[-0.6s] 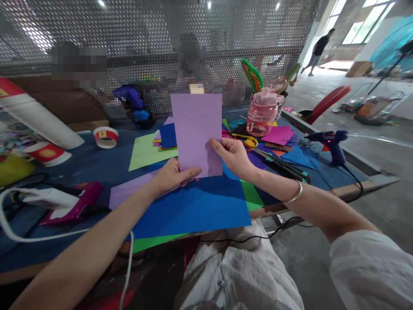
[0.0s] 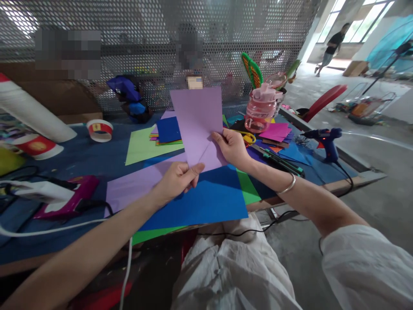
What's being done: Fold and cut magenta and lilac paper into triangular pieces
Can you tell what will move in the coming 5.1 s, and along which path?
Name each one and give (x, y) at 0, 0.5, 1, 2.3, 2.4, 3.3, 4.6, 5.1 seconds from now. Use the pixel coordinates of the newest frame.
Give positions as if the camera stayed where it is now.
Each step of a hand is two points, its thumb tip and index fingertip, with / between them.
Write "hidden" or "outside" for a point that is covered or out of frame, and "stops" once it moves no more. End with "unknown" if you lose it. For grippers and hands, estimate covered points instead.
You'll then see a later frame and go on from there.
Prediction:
small lilac paper sheet: (199, 129) (177, 167) (185, 168) (197, 174) stops
left hand: (209, 165)/(193, 188) (199, 199)/(181, 238) (202, 202)/(208, 206) (205, 201)/(208, 163) (205, 200)/(208, 162) (203, 200)/(206, 162) (205, 202)/(208, 162) (205, 206)/(208, 168)
right hand: (209, 132)/(213, 142) (187, 168)/(201, 175) (198, 164)/(204, 170) (207, 199)/(210, 196) (208, 198)/(211, 195) (221, 185)/(222, 180) (224, 174)/(222, 169) (195, 103)/(201, 96)

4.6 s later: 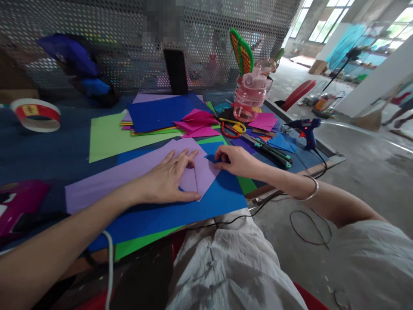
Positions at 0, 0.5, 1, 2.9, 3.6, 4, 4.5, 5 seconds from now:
left hand: (200, 197)/(199, 154) (200, 201)/(200, 160) (199, 206)/(199, 158) (200, 203)/(199, 159) (200, 204)/(200, 161) (200, 204)/(200, 162) (200, 204)/(201, 163) (200, 205)/(200, 166)
right hand: (217, 166)/(215, 161) (178, 86)/(185, 78) (168, 83)/(187, 76) (177, 81)/(183, 76) unknown

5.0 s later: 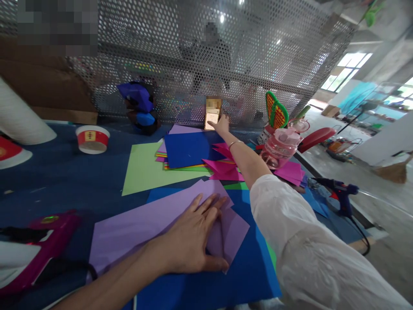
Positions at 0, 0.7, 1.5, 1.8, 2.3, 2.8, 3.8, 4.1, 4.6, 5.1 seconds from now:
small lilac paper sheet: (216, 221) (216, 221) (216, 220) (217, 219) (220, 218) (219, 221) (220, 213) (219, 208) (219, 187) (227, 193)
left hand: (229, 275)/(227, 214) (227, 273)/(226, 214) (228, 265)/(229, 200) (229, 263)/(228, 200) (230, 262)/(225, 201) (229, 247)/(227, 213) (220, 207)/(221, 214) (237, 236)/(229, 221) (235, 232)/(224, 223) (240, 241)/(224, 231)
right hand: (209, 123)/(218, 117) (216, 124)/(217, 119) (219, 126)/(222, 121) (230, 134)/(227, 133) (230, 208)/(238, 207) (229, 219)/(235, 207) (251, 215)/(245, 197) (250, 220)/(247, 200) (245, 210)/(241, 197) (244, 204)/(236, 209)

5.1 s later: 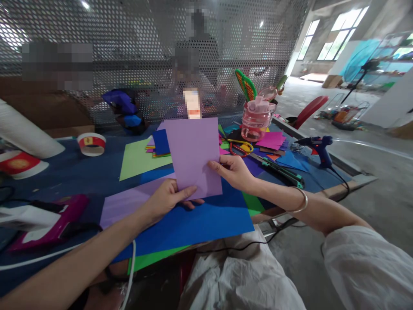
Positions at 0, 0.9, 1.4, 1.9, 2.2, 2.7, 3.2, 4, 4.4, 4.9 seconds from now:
small lilac paper sheet: (194, 158) (198, 164) (193, 188) (194, 189) (202, 195) (202, 197) (203, 197) (202, 201) (203, 200) (204, 197)
left hand: (203, 189)/(201, 193) (208, 200)/(197, 214) (204, 198)/(208, 199) (212, 210)/(214, 203) (212, 209)/(213, 202) (211, 230)/(213, 203) (210, 229)/(214, 202) (208, 222)/(213, 203) (205, 216)/(214, 202) (208, 219)/(213, 202)
right hand: (207, 163)/(210, 173) (208, 162)/(215, 171) (204, 182)/(216, 186) (207, 184)/(205, 179) (217, 182)/(216, 179) (213, 221)/(218, 215) (227, 198)/(233, 195) (212, 228)/(216, 227) (209, 228)/(215, 229) (219, 226)/(221, 219)

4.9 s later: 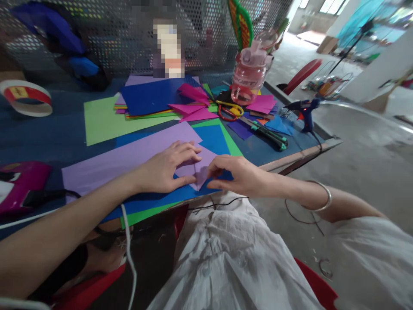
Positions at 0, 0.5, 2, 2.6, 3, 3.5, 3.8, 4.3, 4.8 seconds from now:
small lilac paper sheet: (190, 160) (192, 156) (200, 161) (201, 157) (199, 157) stops
green and black utility knife: (268, 135) (261, 131) (257, 186) (261, 190) (261, 191) (256, 195) (253, 197) (251, 201) (245, 201)
left hand: (196, 180)/(200, 165) (202, 172)/(197, 142) (209, 166)/(216, 149) (210, 167)/(222, 158) stops
right hand: (207, 184)/(209, 179) (258, 135)/(260, 130) (250, 183)/(248, 189) (249, 185)/(244, 189) (246, 185)/(252, 193) (244, 190)/(256, 200) (241, 191)/(253, 202) (238, 193)/(250, 203) (234, 195)/(248, 205)

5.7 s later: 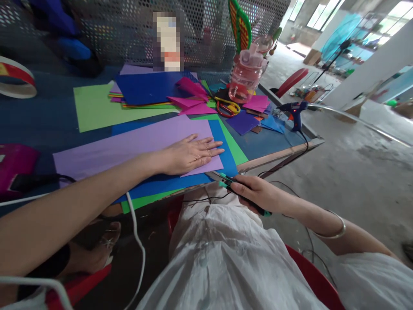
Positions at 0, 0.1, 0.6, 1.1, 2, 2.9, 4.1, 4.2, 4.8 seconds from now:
green and black utility knife: (238, 191) (237, 192) (235, 194) (231, 194) (228, 196) (224, 196) (243, 163) (252, 127) (248, 119)
right hand: (228, 185)/(239, 196) (227, 185)/(238, 197) (225, 188)/(236, 198) (222, 188)/(236, 199) (218, 190)/(232, 201) (213, 192)/(228, 202) (242, 164)/(246, 173) (250, 136)/(251, 138) (219, 125)/(214, 120)

